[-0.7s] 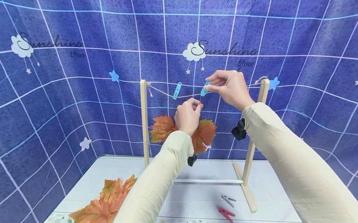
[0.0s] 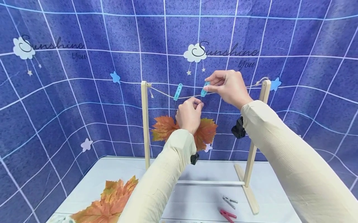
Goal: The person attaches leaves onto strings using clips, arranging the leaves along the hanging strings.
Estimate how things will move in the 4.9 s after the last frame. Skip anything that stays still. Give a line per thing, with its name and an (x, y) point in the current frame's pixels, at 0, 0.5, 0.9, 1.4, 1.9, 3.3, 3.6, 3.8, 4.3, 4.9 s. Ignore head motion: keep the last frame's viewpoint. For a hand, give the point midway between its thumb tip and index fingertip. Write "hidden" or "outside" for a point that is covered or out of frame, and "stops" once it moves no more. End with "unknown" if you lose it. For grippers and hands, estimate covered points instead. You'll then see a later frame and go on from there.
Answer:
orange maple leaf: (202, 133) (202, 132) (199, 131) (195, 138) stops
left hand: (199, 103) (199, 103) (199, 106) (198, 109) (197, 114) (166, 143) (156, 149) (151, 155) (141, 171) (137, 185)
right hand: (202, 85) (201, 87) (201, 88) (205, 90) (210, 101) (229, 146) (231, 153) (232, 158) (236, 171) (236, 186)

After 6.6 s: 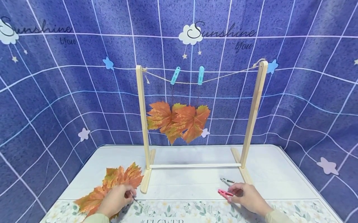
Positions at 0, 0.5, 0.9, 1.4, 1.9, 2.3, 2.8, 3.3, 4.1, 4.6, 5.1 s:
red clothespin: (225, 195) (225, 194) (226, 195) (225, 188) (225, 184) (225, 179) (224, 173) (223, 163) (223, 146) (222, 138) (223, 128)
orange maple leaf: (98, 198) (98, 198) (98, 198) (99, 198) (102, 200) (107, 198) (117, 198) (124, 188) (145, 175) (157, 169) (170, 165)
left hand: (130, 198) (130, 201) (131, 199) (132, 195) (133, 191) (136, 184) (142, 175) (148, 164) (162, 148) (169, 142) (179, 138)
right hand: (225, 195) (223, 198) (224, 199) (223, 192) (223, 185) (224, 179) (222, 171) (221, 162) (221, 143) (220, 135) (221, 128)

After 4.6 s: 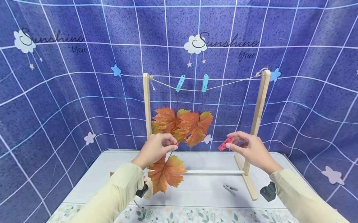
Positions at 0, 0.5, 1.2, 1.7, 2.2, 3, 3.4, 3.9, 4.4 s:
red clothespin: (225, 144) (227, 135) (231, 124) (233, 112) (235, 102) (234, 87) (234, 82) (233, 80) (230, 78)
orange maple leaf: (166, 173) (176, 169) (191, 163) (199, 156) (204, 148) (216, 138) (221, 135) (224, 130) (224, 128)
left hand: (174, 147) (183, 143) (197, 136) (202, 129) (207, 121) (214, 108) (219, 103) (221, 98) (220, 97)
right hand: (223, 141) (224, 134) (229, 123) (230, 112) (232, 100) (232, 85) (231, 80) (230, 77) (227, 75)

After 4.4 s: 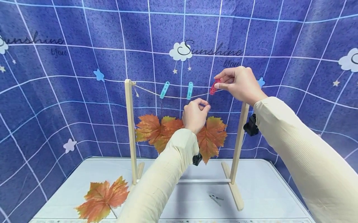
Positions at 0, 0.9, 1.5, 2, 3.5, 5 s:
left hand: (205, 105) (205, 106) (205, 108) (199, 114) (161, 136) (121, 174)
right hand: (211, 84) (208, 85) (212, 85) (214, 103) (218, 141) (216, 164)

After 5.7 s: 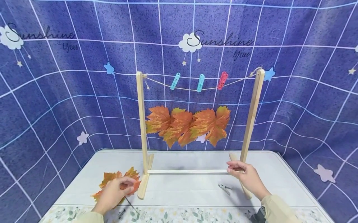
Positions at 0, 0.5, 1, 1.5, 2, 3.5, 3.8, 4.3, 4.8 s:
gray clothespin: (225, 188) (225, 188) (225, 188) (225, 188) (225, 187) (226, 177) (225, 173) (226, 168) (226, 162)
orange maple leaf: (117, 186) (117, 186) (117, 186) (117, 186) (118, 185) (115, 192) (120, 197) (133, 200) (140, 200)
left hand: (131, 185) (132, 195) (131, 202) (129, 206) (129, 206) (137, 192) (143, 188) (149, 181) (153, 175)
right hand: (223, 166) (223, 174) (221, 182) (221, 185) (221, 189) (221, 177) (222, 173) (222, 165) (222, 160)

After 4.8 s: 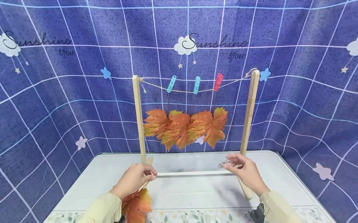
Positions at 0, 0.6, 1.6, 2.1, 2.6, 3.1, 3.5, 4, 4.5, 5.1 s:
gray clothespin: (224, 163) (225, 155) (225, 144) (228, 136) (231, 127) (234, 118) (238, 113) (242, 104) (244, 93) (244, 83)
orange maple leaf: (135, 205) (147, 201) (167, 185) (177, 179) (186, 173) (197, 164) (204, 158) (211, 149) (218, 140) (222, 131)
left hand: (152, 178) (161, 171) (173, 158) (182, 153) (192, 147) (204, 139) (210, 133) (217, 124) (223, 115) (227, 104)
right hand: (221, 161) (222, 151) (222, 143) (226, 135) (228, 125) (233, 115) (236, 110) (239, 100) (242, 89) (241, 78)

